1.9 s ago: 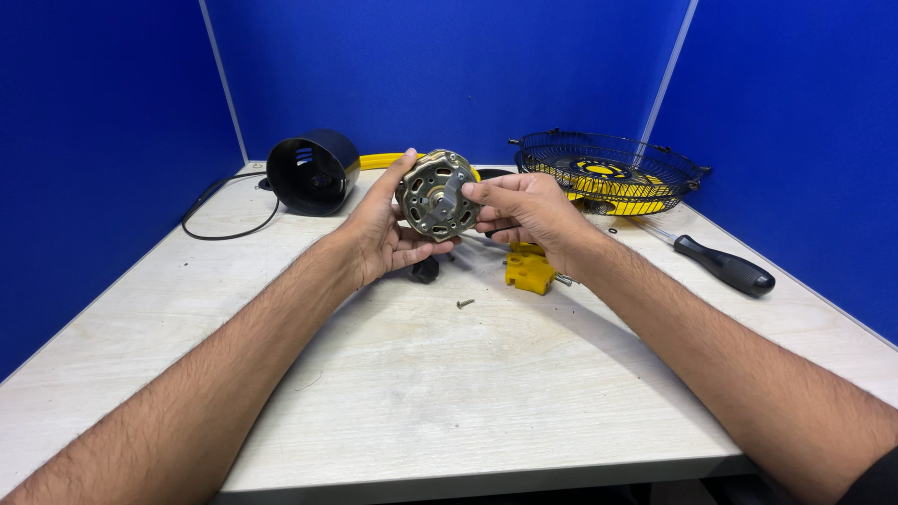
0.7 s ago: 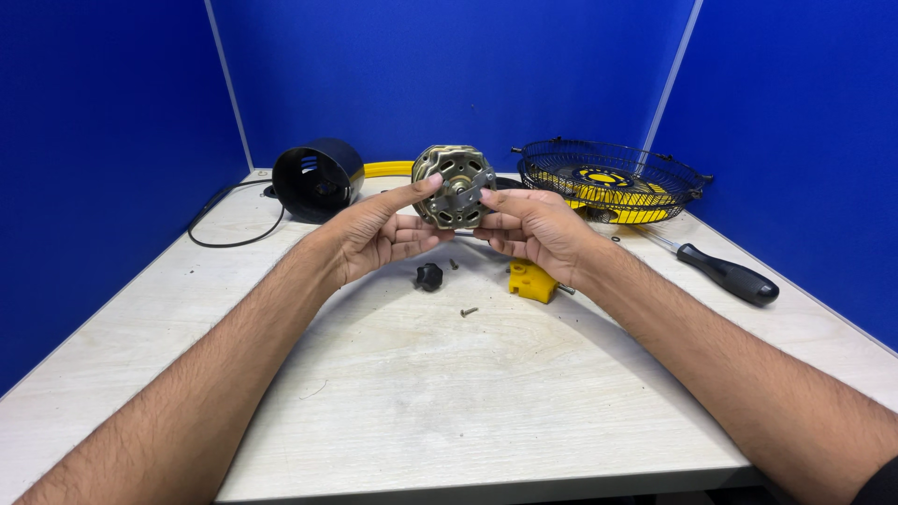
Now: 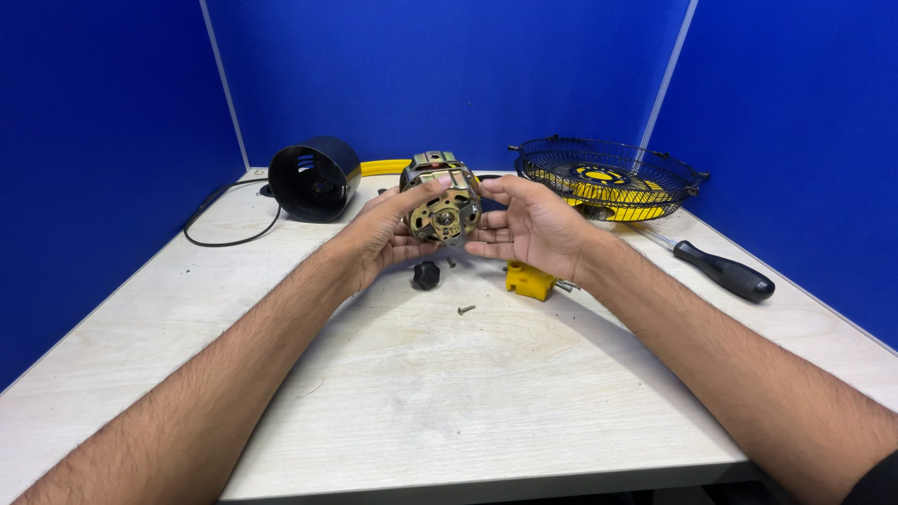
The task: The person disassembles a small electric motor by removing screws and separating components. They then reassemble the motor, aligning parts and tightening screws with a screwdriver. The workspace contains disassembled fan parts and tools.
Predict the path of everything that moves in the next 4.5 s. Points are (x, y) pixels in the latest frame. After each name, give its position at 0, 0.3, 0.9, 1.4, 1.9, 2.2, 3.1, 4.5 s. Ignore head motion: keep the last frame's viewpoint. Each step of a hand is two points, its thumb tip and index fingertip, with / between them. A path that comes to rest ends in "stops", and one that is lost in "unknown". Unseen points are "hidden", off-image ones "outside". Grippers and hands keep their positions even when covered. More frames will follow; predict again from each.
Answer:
metal electric motor: (441, 199) (446, 206) (449, 213) (428, 210) (422, 203) stops
left hand: (439, 186)/(429, 206) (452, 227)/(423, 200) (455, 244)/(421, 177) (437, 239)/(393, 176) (421, 239)/(406, 164) (420, 242)/(414, 163) stops
right hand: (483, 185)/(467, 202) (482, 193)/(468, 208) (487, 198)/(471, 203) (522, 173)/(510, 172) (543, 208)/(544, 208) (539, 212)/(541, 227) (534, 231)/(539, 207) (569, 298)/(584, 287)

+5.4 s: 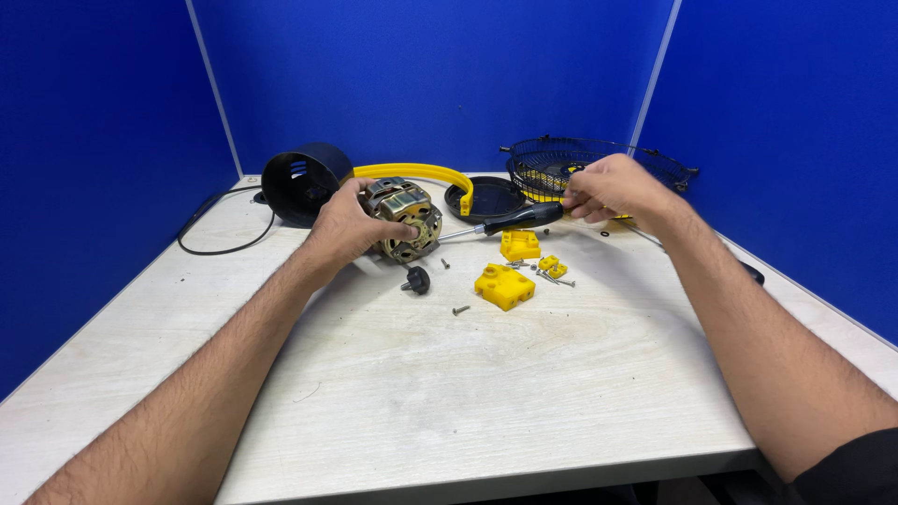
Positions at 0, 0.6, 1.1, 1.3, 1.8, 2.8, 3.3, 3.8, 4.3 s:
metal electric motor: (401, 219) (397, 219) (397, 220) (389, 223) (366, 232) (375, 242) (368, 232) stops
left hand: (413, 237)/(371, 187) (411, 234)/(371, 193) (410, 233)/(368, 193) (399, 240)/(363, 195) (369, 250)/(343, 194) (406, 210)/(395, 209) (339, 166)/(340, 189) (259, 172)/(277, 205) (283, 208)/(273, 185)
right hand: (577, 184)/(572, 195) (565, 218)/(566, 229) (541, 205)/(543, 215) (542, 198)/(545, 208) (541, 189)/(522, 192) (425, 217)/(453, 225) (451, 212)/(446, 214) (482, 209)/(459, 205) (470, 215)/(451, 215)

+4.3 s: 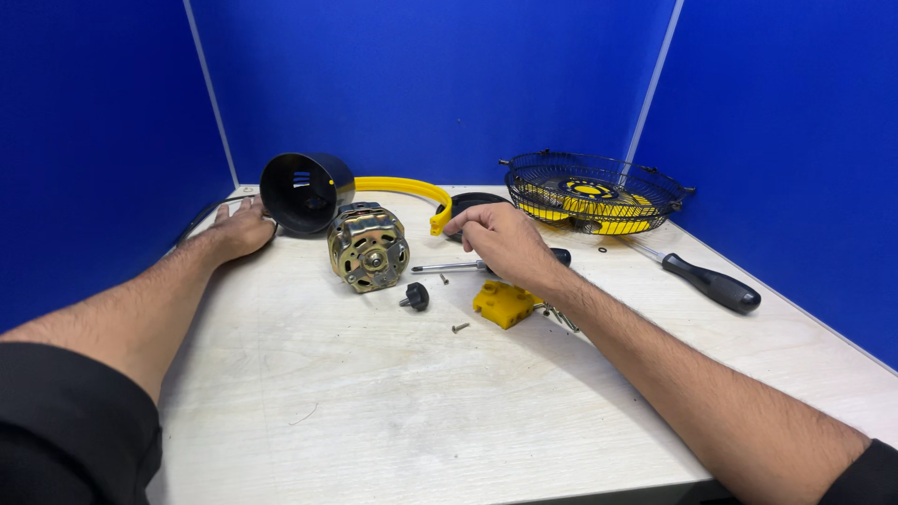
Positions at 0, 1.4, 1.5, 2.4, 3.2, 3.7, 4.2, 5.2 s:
metal electric motor: (369, 247) (369, 247) (369, 247) (369, 247) (369, 247) (391, 245) stops
small metal screw: hidden hidden hidden (441, 243) (427, 239) (409, 222) hidden hidden
left hand: (279, 221)/(269, 197) (279, 248)/(277, 254) (284, 255)/(278, 260) (381, 198)/(380, 191) (330, 221)/(332, 215) (361, 228)/(364, 225) (366, 233)/(359, 230) (361, 225)/(355, 232)
right hand: (473, 233)/(453, 233) (469, 238)/(451, 230) (469, 234)/(455, 229) (451, 243)/(440, 239) (435, 248)/(432, 240) (425, 243)/(421, 230) (402, 234)/(404, 234) (398, 238)/(405, 230)

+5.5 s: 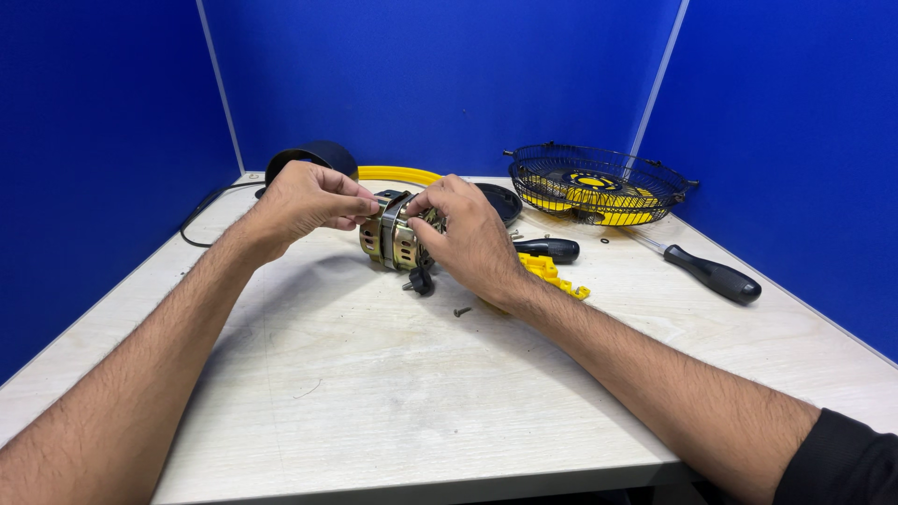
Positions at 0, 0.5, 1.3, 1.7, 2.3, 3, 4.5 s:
metal electric motor: (394, 231) (393, 232) (392, 232) (392, 231) (402, 229) (416, 233) (401, 224)
black-handled Phillips screwdriver: (529, 251) (529, 251) (529, 251) (529, 251) (529, 251) (529, 251) (538, 227)
left hand: (371, 208)/(367, 207) (369, 214)/(370, 209) (371, 218)/(372, 212) (370, 221)/(369, 206) (376, 227)/(372, 208) (392, 224)/(385, 207) (402, 233)/(371, 205)
right hand: (412, 222)/(417, 219) (407, 227)/(410, 223) (406, 226)/(409, 226) (409, 222)/(416, 217) (398, 225)/(423, 205) (510, 213)/(511, 212) (553, 217)/(554, 229)

